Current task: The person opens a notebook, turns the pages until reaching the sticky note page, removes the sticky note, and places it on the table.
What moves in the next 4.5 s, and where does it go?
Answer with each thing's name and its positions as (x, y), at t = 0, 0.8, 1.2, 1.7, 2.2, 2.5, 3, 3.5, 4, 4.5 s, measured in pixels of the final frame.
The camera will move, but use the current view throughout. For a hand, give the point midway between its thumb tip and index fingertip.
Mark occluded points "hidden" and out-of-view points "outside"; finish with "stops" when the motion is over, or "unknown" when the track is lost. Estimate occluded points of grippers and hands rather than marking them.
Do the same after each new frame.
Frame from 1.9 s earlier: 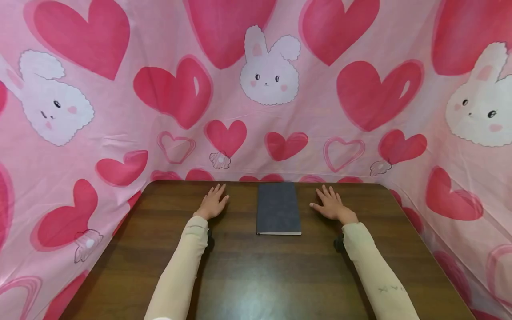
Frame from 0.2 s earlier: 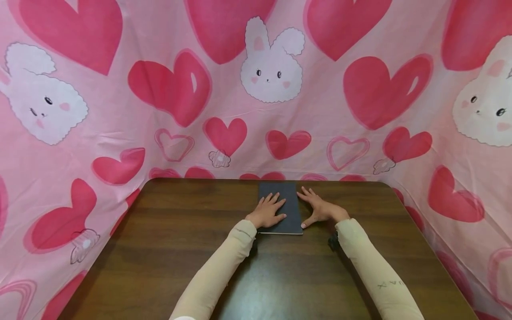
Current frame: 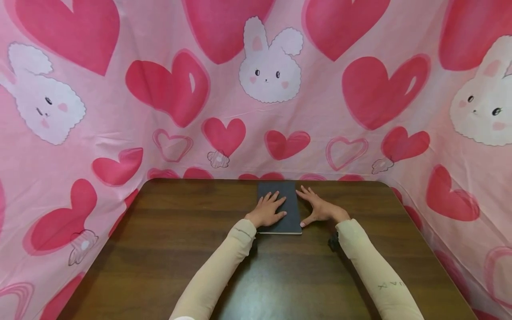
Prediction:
dark blue notebook with white pages: (279, 207) (278, 204) (276, 204) (273, 207) (260, 206) stops
left hand: (287, 207) (293, 195) (289, 189) (264, 181) (229, 198) (244, 206) (251, 209) unknown

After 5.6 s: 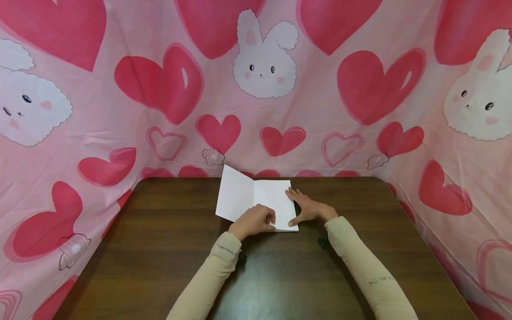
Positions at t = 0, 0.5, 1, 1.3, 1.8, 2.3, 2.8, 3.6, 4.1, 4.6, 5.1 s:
left hand: (275, 230) (271, 228) (262, 224) (256, 221) (244, 210) (220, 218) (213, 230) (246, 202) stops

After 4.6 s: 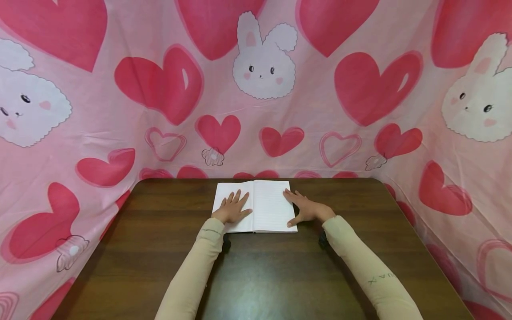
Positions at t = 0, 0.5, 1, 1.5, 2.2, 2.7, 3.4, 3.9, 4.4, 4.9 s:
left hand: (249, 203) (248, 203) (248, 202) (254, 205) (274, 232) (273, 226) (258, 215) (250, 203) (227, 211) (210, 228)

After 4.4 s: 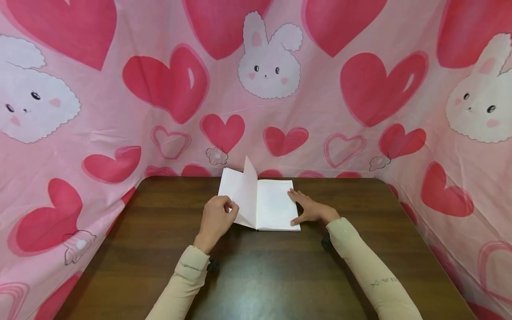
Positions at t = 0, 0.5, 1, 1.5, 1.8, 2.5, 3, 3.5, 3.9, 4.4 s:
left hand: (231, 209) (214, 225) (214, 231) (230, 210) (248, 201) (253, 199) (251, 201) (251, 201) (251, 201) (257, 202)

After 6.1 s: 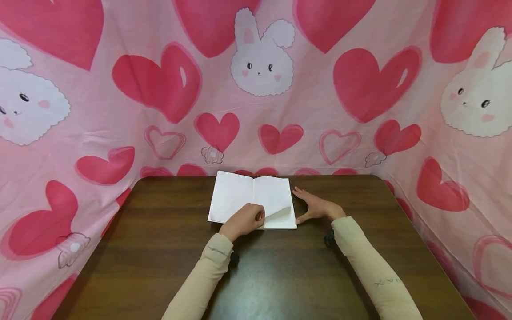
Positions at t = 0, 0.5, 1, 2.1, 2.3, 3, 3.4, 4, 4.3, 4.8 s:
left hand: (263, 222) (256, 213) (253, 196) (268, 220) (260, 214) (242, 204) (224, 211) (212, 224) (212, 223) (244, 199)

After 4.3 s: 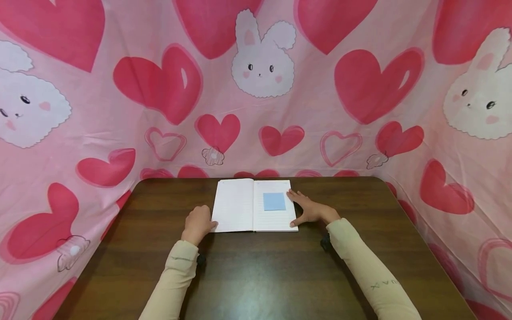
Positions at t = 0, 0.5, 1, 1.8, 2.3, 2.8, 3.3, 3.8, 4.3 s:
light blue sticky note: (274, 202) (274, 202) (274, 202) (274, 202) (270, 200) (269, 198) (274, 193) (292, 185) (308, 182)
left hand: (212, 225) (244, 201) (248, 202) stops

